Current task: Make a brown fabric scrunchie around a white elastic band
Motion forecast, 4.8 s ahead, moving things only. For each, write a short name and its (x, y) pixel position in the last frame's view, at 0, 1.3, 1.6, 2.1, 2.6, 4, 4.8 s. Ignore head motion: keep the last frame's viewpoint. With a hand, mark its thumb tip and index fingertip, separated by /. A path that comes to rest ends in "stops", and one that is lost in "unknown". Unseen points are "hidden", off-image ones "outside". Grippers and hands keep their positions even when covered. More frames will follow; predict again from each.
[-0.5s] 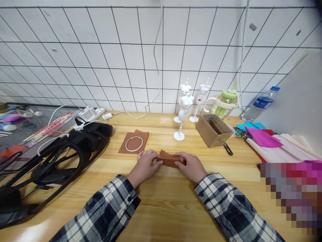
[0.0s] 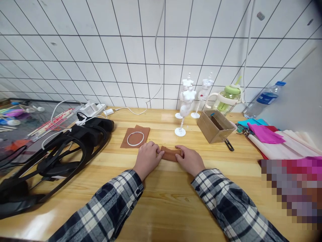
folded brown fabric strip: (170, 155) (161, 152) (156, 153) (158, 158) (158, 157) (171, 174) (168, 166)
black thread snips: (228, 145) (228, 145) (226, 142) (222, 139) (230, 148) (184, 156) (177, 159)
left hand: (163, 152)/(158, 153) (163, 149)/(169, 148) (159, 149)/(163, 149) (164, 154)/(165, 151) (163, 153)/(164, 147) (172, 165)/(172, 167) (164, 156)/(165, 158)
right hand: (178, 155)/(176, 147) (168, 158)/(171, 144) (216, 136)/(215, 141) (221, 143)/(222, 141) (228, 151)/(230, 150) (173, 162)/(175, 161) (176, 159)/(175, 160)

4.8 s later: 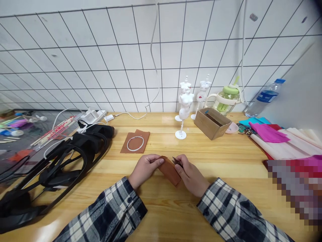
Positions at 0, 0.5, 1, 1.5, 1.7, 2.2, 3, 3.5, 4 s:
black thread snips: (178, 163) (174, 166) (173, 167) (173, 165) (173, 164) (173, 165) stops
right hand: (177, 163)/(176, 164) (173, 169)/(174, 172) (172, 169)/(173, 172) (173, 168)/(174, 171) (174, 167)/(175, 171) (173, 168)/(175, 173) stops

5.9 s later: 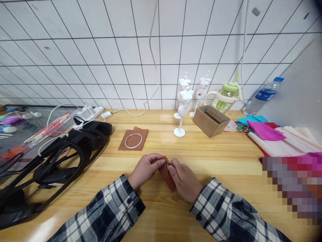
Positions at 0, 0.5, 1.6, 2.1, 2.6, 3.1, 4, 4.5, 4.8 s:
folded brown fabric strip: (168, 175) (168, 176) (169, 181) (169, 181) (168, 178) (168, 178) (168, 178) (169, 178) (170, 182)
left hand: (166, 162)/(166, 162) (166, 161)/(166, 163) (169, 166)/(169, 166) (169, 166)/(169, 167) (168, 165)/(168, 165) (168, 165)/(168, 165) (167, 164)/(167, 165) (167, 166)/(168, 166) (170, 168)/(170, 169)

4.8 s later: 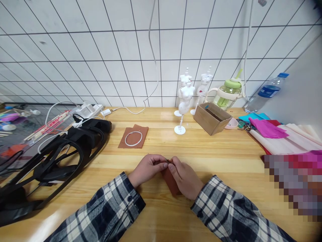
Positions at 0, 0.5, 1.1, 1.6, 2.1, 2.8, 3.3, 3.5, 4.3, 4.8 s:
folded brown fabric strip: (171, 179) (167, 171) (165, 171) (163, 157) (164, 163) (163, 161) (155, 159) stops
black thread snips: (170, 161) (191, 143) (226, 109) (176, 154) (179, 162) (177, 160) (172, 155) (175, 153) (169, 157) (169, 157)
tiny brown fabric scrap: hidden (189, 141) (222, 107) (196, 126) stops
left hand: (170, 166)/(170, 167) (165, 157)/(164, 159) (164, 158)/(164, 158) (157, 148)/(156, 148) (169, 171)/(166, 143) (168, 164)/(164, 170) (162, 156)/(162, 159) (162, 155)/(162, 158) (163, 157)/(164, 159) (165, 160)/(164, 161)
right hand: (170, 164)/(171, 169) (190, 145)/(190, 150) (221, 107)/(230, 113) (164, 159)/(164, 154) (173, 164)/(176, 166) (170, 161)/(173, 163) (173, 155)/(175, 156) (175, 155)/(176, 156) (172, 156)/(172, 162) (172, 157)/(171, 161)

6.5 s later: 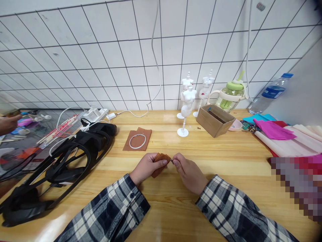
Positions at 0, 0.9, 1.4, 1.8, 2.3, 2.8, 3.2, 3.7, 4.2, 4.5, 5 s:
left hand: (169, 162)/(166, 167) (170, 163)/(164, 171) (169, 161)/(166, 168) (169, 161)/(166, 169) (170, 164)/(164, 172) (170, 165)/(170, 161) (167, 160)/(166, 159) (167, 159)/(166, 160) stops

